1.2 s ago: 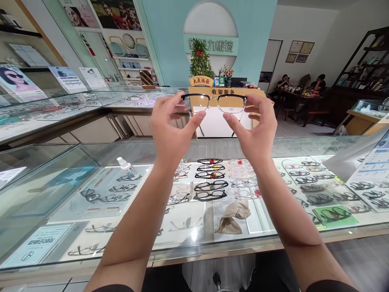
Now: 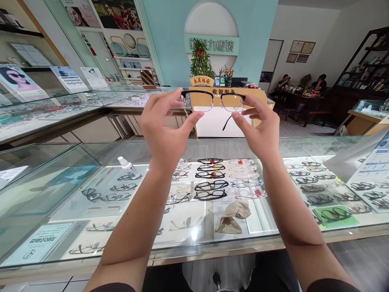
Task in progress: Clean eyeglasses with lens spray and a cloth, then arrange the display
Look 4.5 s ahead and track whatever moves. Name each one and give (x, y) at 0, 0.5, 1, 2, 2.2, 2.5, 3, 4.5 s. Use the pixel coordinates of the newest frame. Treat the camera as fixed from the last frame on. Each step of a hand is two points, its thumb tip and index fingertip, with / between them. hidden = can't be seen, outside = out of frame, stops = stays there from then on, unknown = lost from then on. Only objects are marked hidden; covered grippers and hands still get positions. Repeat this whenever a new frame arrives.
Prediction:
left hand: (204, 115)/(183, 92) (204, 113)/(182, 92) (203, 112)/(189, 92) (208, 118)/(181, 90) (210, 119)/(183, 93) (213, 122)/(186, 97) (212, 119)/(184, 96) (209, 119)/(183, 100)
right hand: (233, 114)/(239, 93) (234, 114)/(238, 97) (233, 114)/(244, 89) (232, 117)/(243, 91) (229, 118)/(244, 91) (229, 119)/(243, 93) (227, 119)/(246, 92) (223, 119)/(239, 102)

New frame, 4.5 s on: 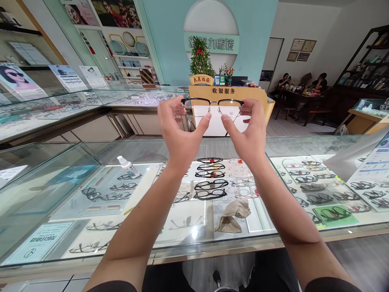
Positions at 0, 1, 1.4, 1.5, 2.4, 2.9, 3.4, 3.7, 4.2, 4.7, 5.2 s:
black half-rim eyeglasses: (214, 106) (216, 107) (216, 107) (216, 107) (214, 106) (214, 104) (212, 105) (214, 105) (221, 120) (222, 121) (223, 113)
left hand: (209, 118)/(183, 99) (211, 117)/(190, 100) (211, 117)/(190, 101) (212, 117)/(190, 102) (210, 117)/(182, 98) (208, 117)/(176, 92) (210, 116)/(179, 87) (212, 116)/(182, 87) (219, 129)/(205, 99) (218, 135)/(207, 97) (209, 119)/(193, 105)
right hand: (223, 118)/(239, 101) (224, 117)/(241, 96) (225, 117)/(242, 95) (225, 117)/(242, 95) (224, 117)/(238, 97) (238, 108)/(239, 88) (248, 102)/(234, 94) (236, 106)/(231, 94) (227, 120)/(226, 123) (224, 125)/(224, 130) (225, 118)/(226, 124)

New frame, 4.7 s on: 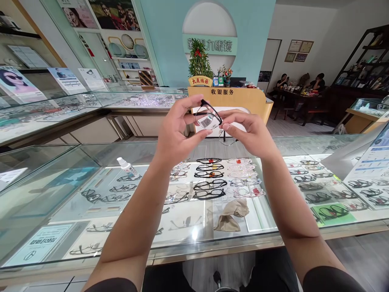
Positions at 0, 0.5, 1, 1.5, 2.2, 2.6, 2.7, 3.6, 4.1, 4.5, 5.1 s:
black half-rim eyeglasses: (219, 122) (219, 115) (211, 115) (191, 148) (175, 193) (171, 180) stops
thin dark-rimmed eyeglasses with tag: hidden hidden hidden hidden hidden hidden hidden (207, 154) (214, 162) stops
left hand: (215, 136)/(204, 99) (206, 120)/(190, 107) (217, 123)/(214, 125) (190, 147)/(185, 148) (168, 188)/(169, 186) (168, 188)/(169, 187) (168, 192)/(168, 192) (208, 159)/(204, 160) (212, 165)/(210, 167) stops
right hand: (220, 126)/(221, 131) (222, 119)/(223, 125) (216, 125)/(209, 121) (220, 128)/(214, 134) (234, 138)/(261, 154) (228, 137)/(235, 159) (228, 139)/(239, 159) (229, 159)/(241, 152) (217, 167)/(233, 162) (216, 170)/(232, 164) (211, 176)/(228, 168)

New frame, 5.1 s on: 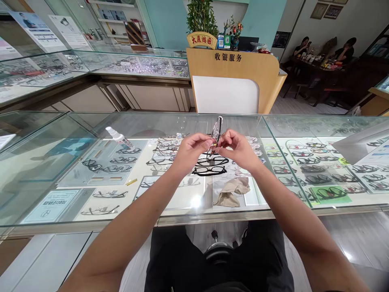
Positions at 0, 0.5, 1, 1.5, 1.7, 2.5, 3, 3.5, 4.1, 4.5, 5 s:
thin dark-rimmed eyeglasses with tag: (216, 138) (209, 133) (210, 134) (214, 135) (212, 135) (187, 118) (213, 137) (221, 139) (235, 130) (249, 118) (221, 132)
small white spray bottle: (118, 137) (118, 137) (118, 137) (118, 137) (118, 137) (118, 137) (118, 137) (118, 137) (119, 139) (132, 115) (185, 140)
left hand: (214, 141)/(211, 143) (208, 135)/(206, 137) (208, 135)/(205, 138) (211, 138)/(208, 141) (208, 135)/(206, 138) (191, 123)/(187, 127) (213, 142)/(210, 144) (182, 124)/(182, 120) (133, 141)/(117, 136) (146, 116)/(142, 116) (164, 114)/(190, 145)
right hand: (211, 152)/(231, 145) (232, 138)/(243, 135) (246, 126)/(244, 131) (216, 144)/(209, 138) (218, 143)/(213, 136) (218, 143)/(221, 143) (208, 150)/(207, 142) (219, 145)/(215, 144) (233, 134)/(231, 138) (244, 125)/(241, 127) (222, 138)/(218, 145)

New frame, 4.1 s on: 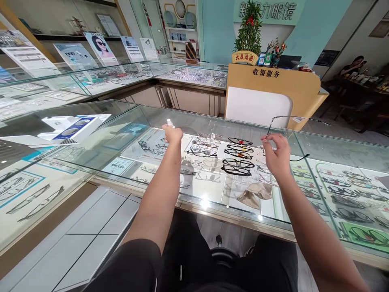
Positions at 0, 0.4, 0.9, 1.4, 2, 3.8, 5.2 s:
thin dark-rimmed eyeglasses with tag: (269, 138) (285, 129) (258, 136) (251, 137) (261, 134) (273, 128) (278, 127)
small white spray bottle: (171, 128) (190, 112) (230, 136) (233, 142) (240, 147) (176, 125) (182, 127)
beige cleaning cloth: (255, 195) (255, 195) (255, 195) (255, 195) (255, 195) (255, 195) (244, 165)
left hand: (179, 132)/(170, 125) (198, 114)/(195, 113) (220, 114)/(230, 142) (239, 131)/(236, 146) (246, 140)/(238, 154) (192, 123)/(179, 109) (250, 153)/(246, 158)
right hand: (265, 140)/(263, 144) (279, 134)/(275, 136) (258, 141)/(253, 146) (250, 144)/(246, 152) (260, 139)/(254, 144) (276, 133)/(269, 138) (279, 130)/(273, 136)

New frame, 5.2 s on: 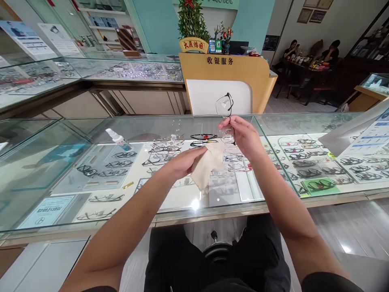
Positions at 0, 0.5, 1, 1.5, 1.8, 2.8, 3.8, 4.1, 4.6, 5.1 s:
thin dark-rimmed eyeglasses with tag: (227, 116) (213, 128) (202, 136) (202, 138) (201, 139) (199, 140) (199, 140) (195, 142) stops
beige cleaning cloth: (208, 163) (195, 135) (190, 133) (191, 131) (191, 132) (196, 135) (197, 133) (193, 137) stops
left hand: (210, 149)/(210, 154) (195, 138)/(194, 131) (190, 135)/(193, 129) (189, 141)/(194, 131) (190, 134)/(193, 132) (186, 132)/(197, 144) (195, 138)/(199, 134) (195, 137)/(195, 139) (194, 141)/(198, 134) (185, 130)/(193, 139)
right hand: (229, 119)/(225, 127) (218, 131)/(215, 139) (208, 142)/(206, 151) (205, 144)/(206, 153) (204, 146)/(204, 156) (202, 147)/(202, 157) (203, 144)/(202, 153) (194, 151)/(195, 162) (199, 147)/(200, 156) (199, 149)/(198, 157)

